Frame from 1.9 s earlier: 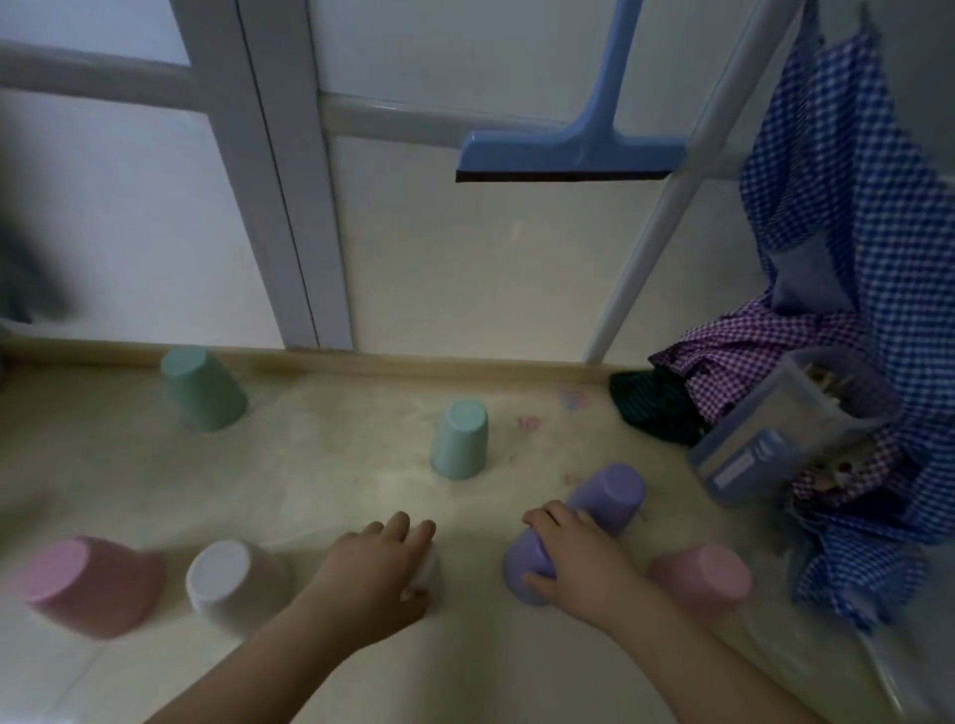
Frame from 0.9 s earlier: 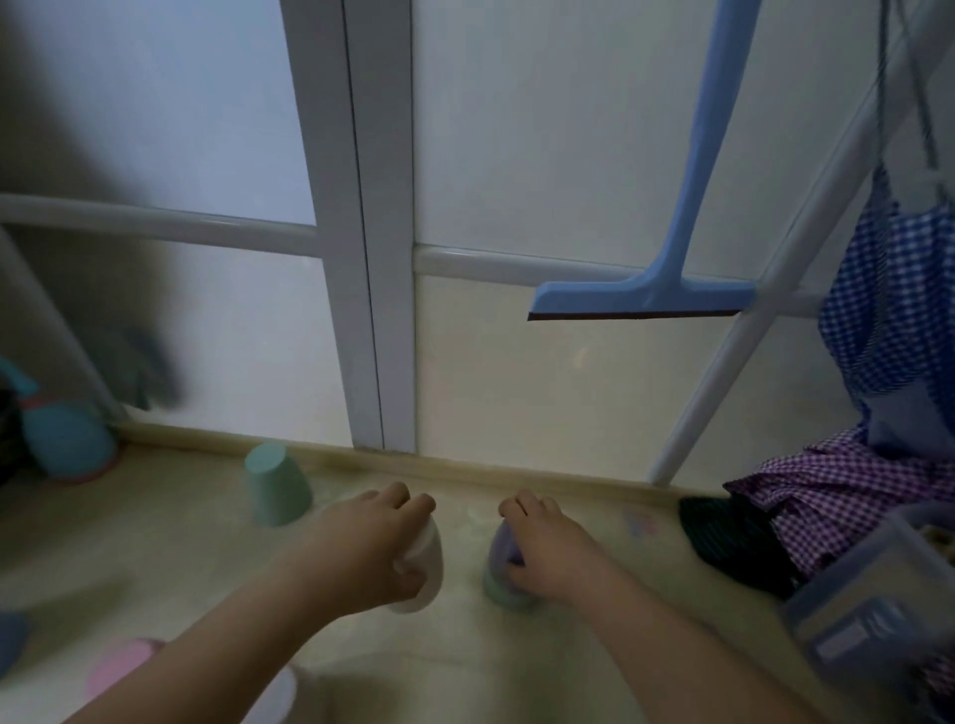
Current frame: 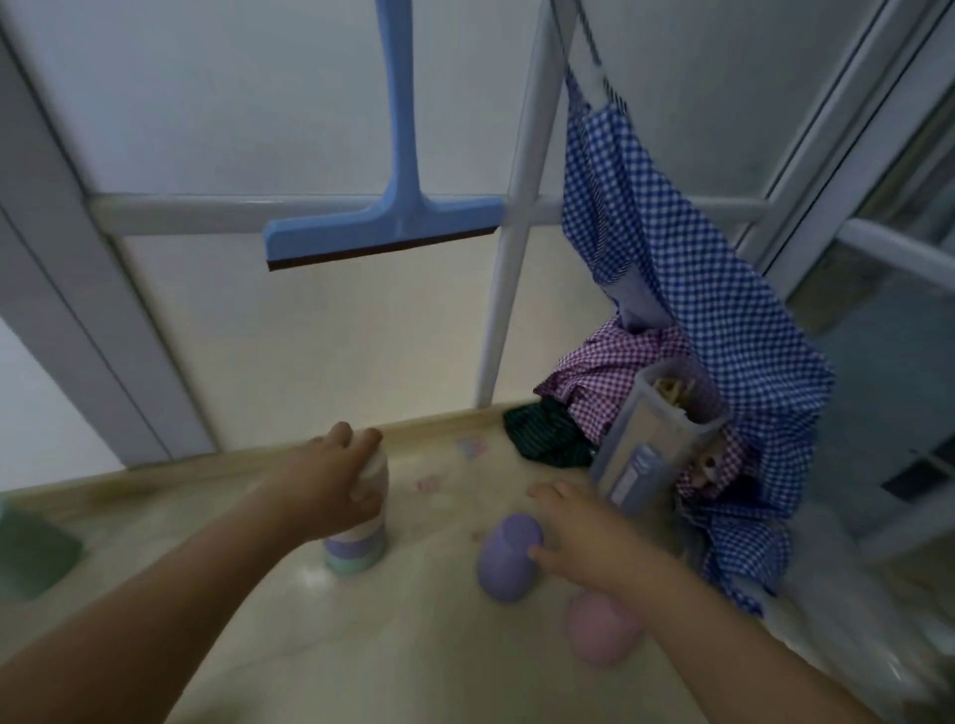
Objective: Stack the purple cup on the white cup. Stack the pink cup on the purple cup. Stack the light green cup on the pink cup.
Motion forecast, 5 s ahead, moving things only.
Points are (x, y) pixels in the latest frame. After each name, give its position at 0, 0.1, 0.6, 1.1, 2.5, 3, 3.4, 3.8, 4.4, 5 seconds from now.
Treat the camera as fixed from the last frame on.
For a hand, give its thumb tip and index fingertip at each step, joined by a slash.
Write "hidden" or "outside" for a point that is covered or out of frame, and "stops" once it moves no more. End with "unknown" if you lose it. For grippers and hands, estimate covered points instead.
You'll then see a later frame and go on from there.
white plastic cup: (363, 493) (363, 493) (352, 517) stops
purple plastic cup: (510, 558) (510, 558) (483, 550) (316, 462) (341, 490) stops
white plastic cup: outside outside outside outside (268, 655) (494, 633) (478, 618) (360, 547) (154, 543) (344, 403)
pink plastic cup: (601, 627) (601, 627) (601, 627) (601, 627) (601, 627) (617, 639) (603, 629) (456, 447) (331, 464) (341, 484)
left hand: (385, 488)/(381, 424) (385, 498)/(375, 422) (272, 546)/(257, 505) (157, 587)/(135, 548) (257, 686)/(264, 578) (497, 658)/(513, 577) (482, 630)/(495, 547) (366, 568)/(359, 476) (168, 554)/(148, 416) (365, 408)/(361, 299)
right hand: (526, 545)/(523, 482) (524, 550)/(518, 487) (487, 546)/(475, 508) (323, 471)/(291, 407) (339, 623)/(325, 548) (623, 676)/(617, 595) (607, 632)/(598, 569) (461, 462)/(438, 369) (320, 477)/(290, 404) (438, 479)/(425, 397)

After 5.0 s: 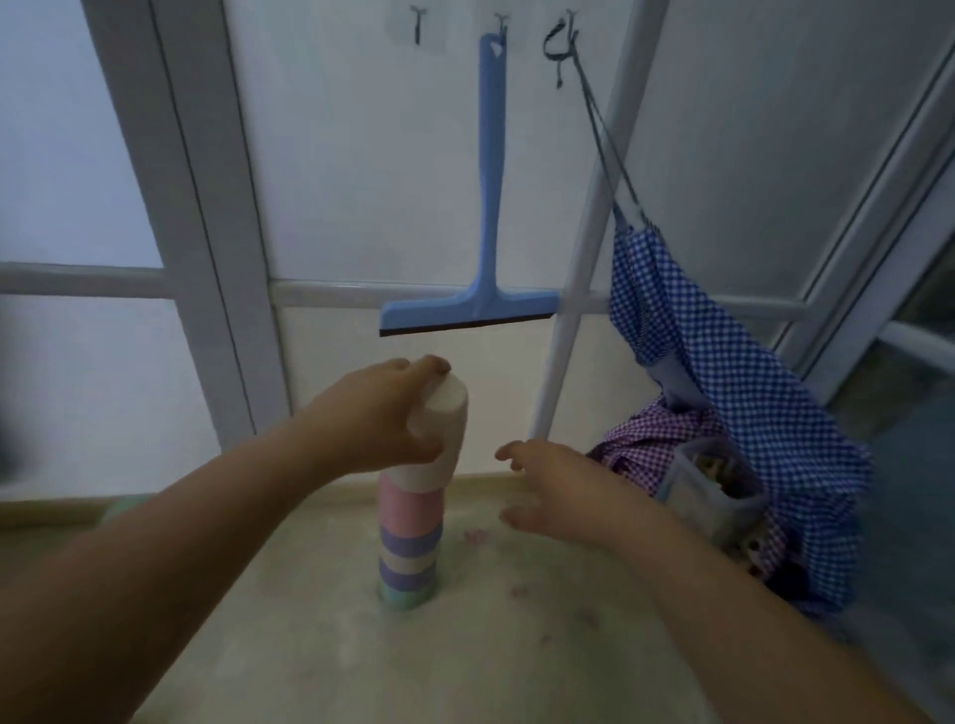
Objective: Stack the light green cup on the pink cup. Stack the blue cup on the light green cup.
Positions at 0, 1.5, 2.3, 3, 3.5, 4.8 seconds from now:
white plastic cup: (431, 434) hidden hidden hidden (412, 489) (412, 489)
light green plastic cup: (125, 509) (95, 547) outside (217, 456) (418, 385) (408, 461)
blue plastic cup: outside outside outside (167, 470) (314, 356) (428, 392)
left hand: (444, 441)/(449, 361) outside outside (114, 462)/(136, 399) (309, 352)/(330, 241) (448, 393)/(443, 291)
right hand: (493, 508)/(487, 442) (93, 550)/(113, 495) outside (190, 463)/(191, 397) (390, 378)/(391, 316) (481, 485)/(491, 412)

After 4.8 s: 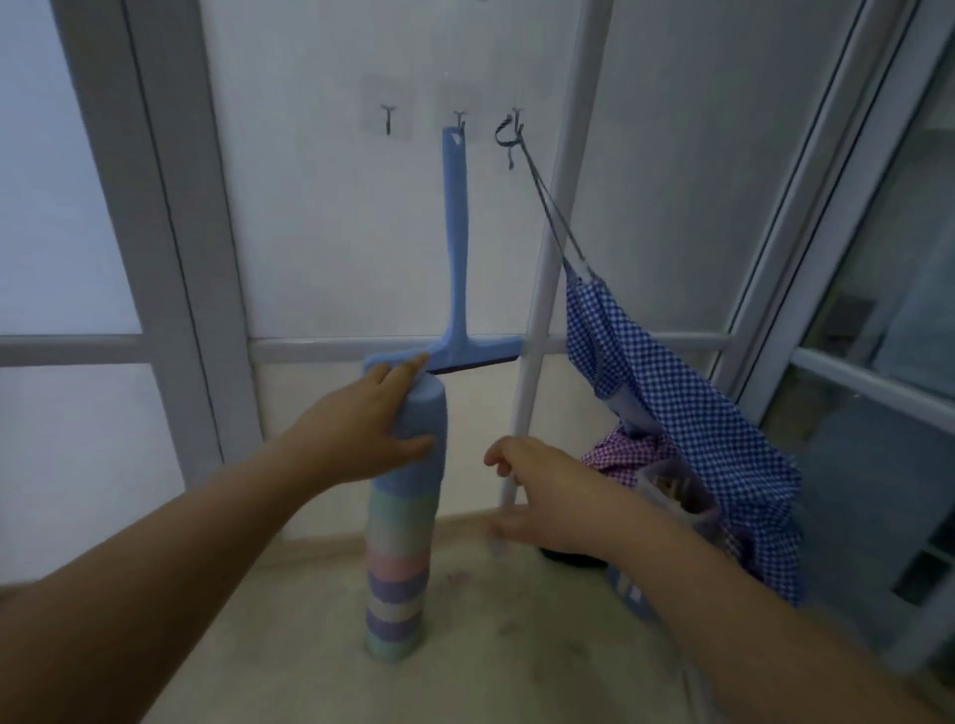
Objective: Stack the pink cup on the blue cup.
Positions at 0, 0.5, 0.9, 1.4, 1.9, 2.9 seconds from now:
pink plastic cup: outside outside outside outside (211, 459) (418, 411)
left hand: (435, 437)/(425, 345) (34, 633)/(23, 586) outside outside (200, 471)/(213, 382) (432, 393)/(434, 308)
right hand: (473, 520)/(475, 452) (148, 650)/(151, 575) outside outside/(42, 715) (278, 521)/(275, 459) (458, 407)/(452, 351)

